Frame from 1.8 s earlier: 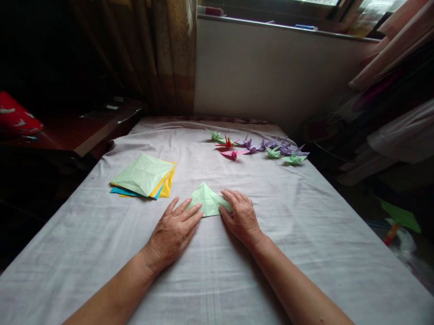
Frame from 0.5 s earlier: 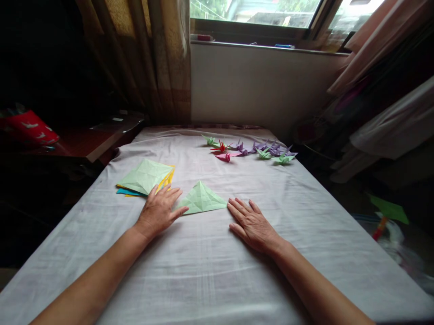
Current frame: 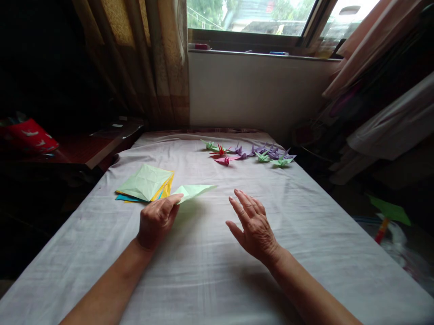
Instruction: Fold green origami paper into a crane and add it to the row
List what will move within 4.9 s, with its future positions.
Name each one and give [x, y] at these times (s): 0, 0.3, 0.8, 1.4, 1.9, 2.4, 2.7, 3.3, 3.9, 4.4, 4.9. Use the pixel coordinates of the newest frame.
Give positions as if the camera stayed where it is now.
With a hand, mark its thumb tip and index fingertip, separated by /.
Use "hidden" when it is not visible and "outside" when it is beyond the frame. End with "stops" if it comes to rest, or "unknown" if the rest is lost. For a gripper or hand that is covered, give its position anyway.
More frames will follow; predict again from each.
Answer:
light green origami sheet: [190, 192] [199, 205] [202, 206] stops
left hand: [180, 203]/[183, 201] [194, 218]/[199, 217] [191, 228]/[195, 224] [190, 211]/[189, 204] [193, 205]/[192, 200] [206, 231]/[209, 220] [205, 230]/[209, 219] [205, 230]/[209, 220] [205, 230]/[210, 221] [190, 231]/[194, 220] [186, 221]/[187, 212]
right hand: [230, 219]/[226, 198] [219, 224]/[212, 213] [223, 224]/[219, 228] [224, 222]/[224, 227] [225, 222]/[221, 225] [224, 222]/[218, 223] [225, 223]/[218, 225] [224, 224]/[217, 219] [229, 232]/[223, 228] stops

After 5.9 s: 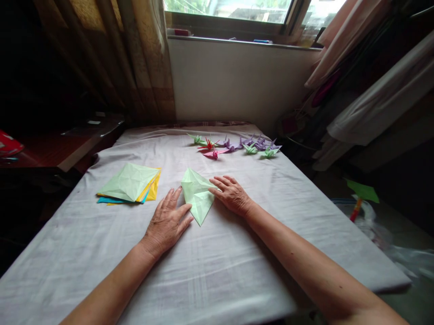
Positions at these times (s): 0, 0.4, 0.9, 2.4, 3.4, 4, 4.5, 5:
left hand: [190, 215]/[190, 206] [194, 219]/[197, 202] [193, 221]/[195, 207] [188, 218]/[195, 215] [190, 221]/[200, 216] stops
right hand: [215, 193]/[209, 192] [224, 192]/[214, 187] [219, 193]/[214, 193] [208, 194]/[208, 188] [208, 194]/[208, 189] [201, 206]/[209, 184] [212, 200]/[222, 179] [203, 212]/[198, 196]

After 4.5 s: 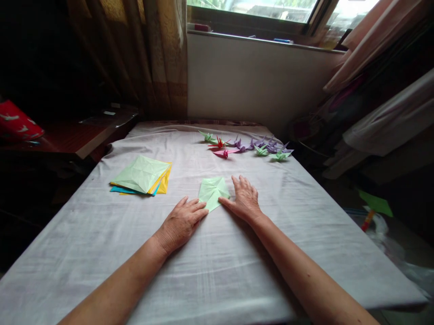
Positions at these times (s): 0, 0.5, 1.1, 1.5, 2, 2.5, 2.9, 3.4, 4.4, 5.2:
light green origami sheet: [212, 192] [212, 192] [210, 197] [211, 197] [210, 196] [210, 196] [203, 199] [198, 207] [205, 205] [205, 199]
left hand: [200, 218]/[209, 213] [202, 217]/[209, 214] [182, 232]/[197, 228] [182, 234]/[196, 228] [191, 214]/[198, 209] [211, 193]/[212, 180] [199, 191]/[201, 182] [190, 198]/[193, 188] [203, 232]/[213, 216] [194, 211]/[196, 215]
right hand: [220, 198]/[232, 178] [212, 209]/[208, 193] [207, 219]/[205, 199] [208, 232]/[206, 208] [224, 217]/[222, 198] [223, 217]/[222, 198] [227, 214]/[224, 195] [210, 203]/[199, 200] [229, 211]/[223, 208] [229, 215]/[229, 219]

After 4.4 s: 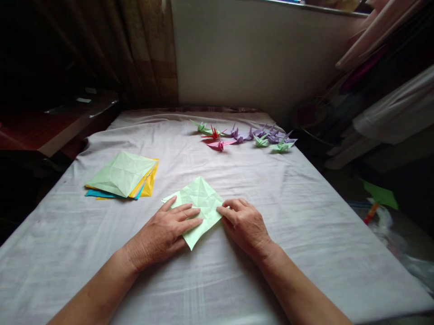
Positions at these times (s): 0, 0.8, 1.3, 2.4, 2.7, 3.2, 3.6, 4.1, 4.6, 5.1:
left hand: [193, 240]/[204, 222] [182, 217]/[184, 221] [184, 212]/[177, 220] [182, 211]/[174, 219] [181, 210]/[179, 209] [197, 213]/[189, 209] [197, 215]/[187, 210] [176, 218]/[167, 217] [205, 230]/[207, 210] [203, 246]/[203, 217]
right hand: [222, 214]/[217, 211] [223, 219]/[223, 223] [222, 216]/[226, 222] [221, 216]/[226, 222] [221, 216]/[217, 216] [212, 216]/[214, 218] [216, 217]/[219, 217] [225, 217]/[223, 217] stops

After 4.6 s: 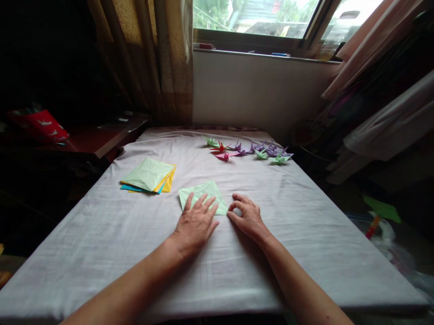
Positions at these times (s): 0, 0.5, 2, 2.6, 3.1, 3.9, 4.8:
left hand: [214, 218]/[215, 204] [211, 233]/[211, 212] [192, 218]/[195, 212] [206, 210]/[206, 195] [192, 220]/[196, 220] [193, 220]/[190, 224] [192, 222]/[205, 216]
right hand: [229, 212]/[228, 212] [229, 212]/[228, 212] [213, 185]/[207, 177] [232, 204]/[222, 198] [225, 214]/[220, 216] [216, 198]/[218, 201] [213, 196]/[218, 201]

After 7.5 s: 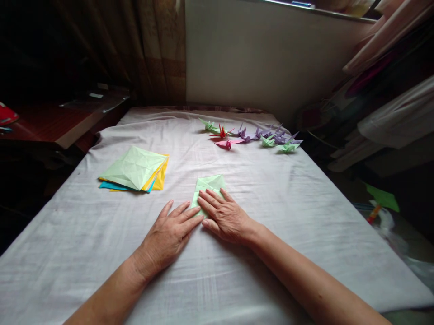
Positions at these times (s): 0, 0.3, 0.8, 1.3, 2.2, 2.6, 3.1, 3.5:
left hand: [194, 229]/[205, 218] [191, 248]/[200, 225] [185, 257]/[191, 235] [182, 255]/[191, 236] [198, 194]/[206, 181] [184, 191]/[194, 187] [208, 235]/[212, 211] [204, 226]/[212, 212]
right hand: [201, 224]/[196, 202] [209, 216]/[207, 193] [207, 215]/[207, 192] [214, 215]/[211, 193] [232, 215]/[223, 215] [223, 220]/[216, 215] [234, 209]/[228, 205] [231, 210]/[228, 213]

